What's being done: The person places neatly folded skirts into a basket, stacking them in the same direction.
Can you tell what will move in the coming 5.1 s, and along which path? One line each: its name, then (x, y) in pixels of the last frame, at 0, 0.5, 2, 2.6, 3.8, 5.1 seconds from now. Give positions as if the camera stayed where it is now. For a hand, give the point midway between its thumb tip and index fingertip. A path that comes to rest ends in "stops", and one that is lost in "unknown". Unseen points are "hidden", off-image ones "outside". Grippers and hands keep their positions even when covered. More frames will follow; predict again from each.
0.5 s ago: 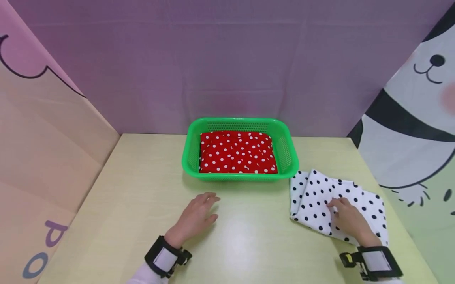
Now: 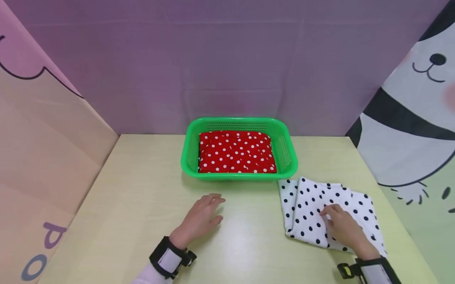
folded white skirt with black polka dots: (329, 215) (313, 219) (260, 219) (246, 219) (236, 217) (236, 217)
left hand: (225, 209) (231, 212) (229, 225) (213, 225) (204, 211) (201, 214)
right hand: (325, 219) (309, 224) (258, 226) (254, 219) (270, 210) (273, 211)

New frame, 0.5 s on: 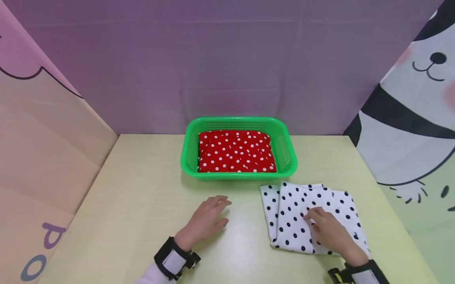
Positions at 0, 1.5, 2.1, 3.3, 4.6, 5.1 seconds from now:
folded white skirt with black polka dots: (312, 219) (260, 218) (245, 219) (236, 217) stops
left hand: (231, 211) (229, 224) (213, 224) (203, 211) (200, 213) (202, 216)
right hand: (308, 223) (258, 225) (254, 218) (269, 209) stops

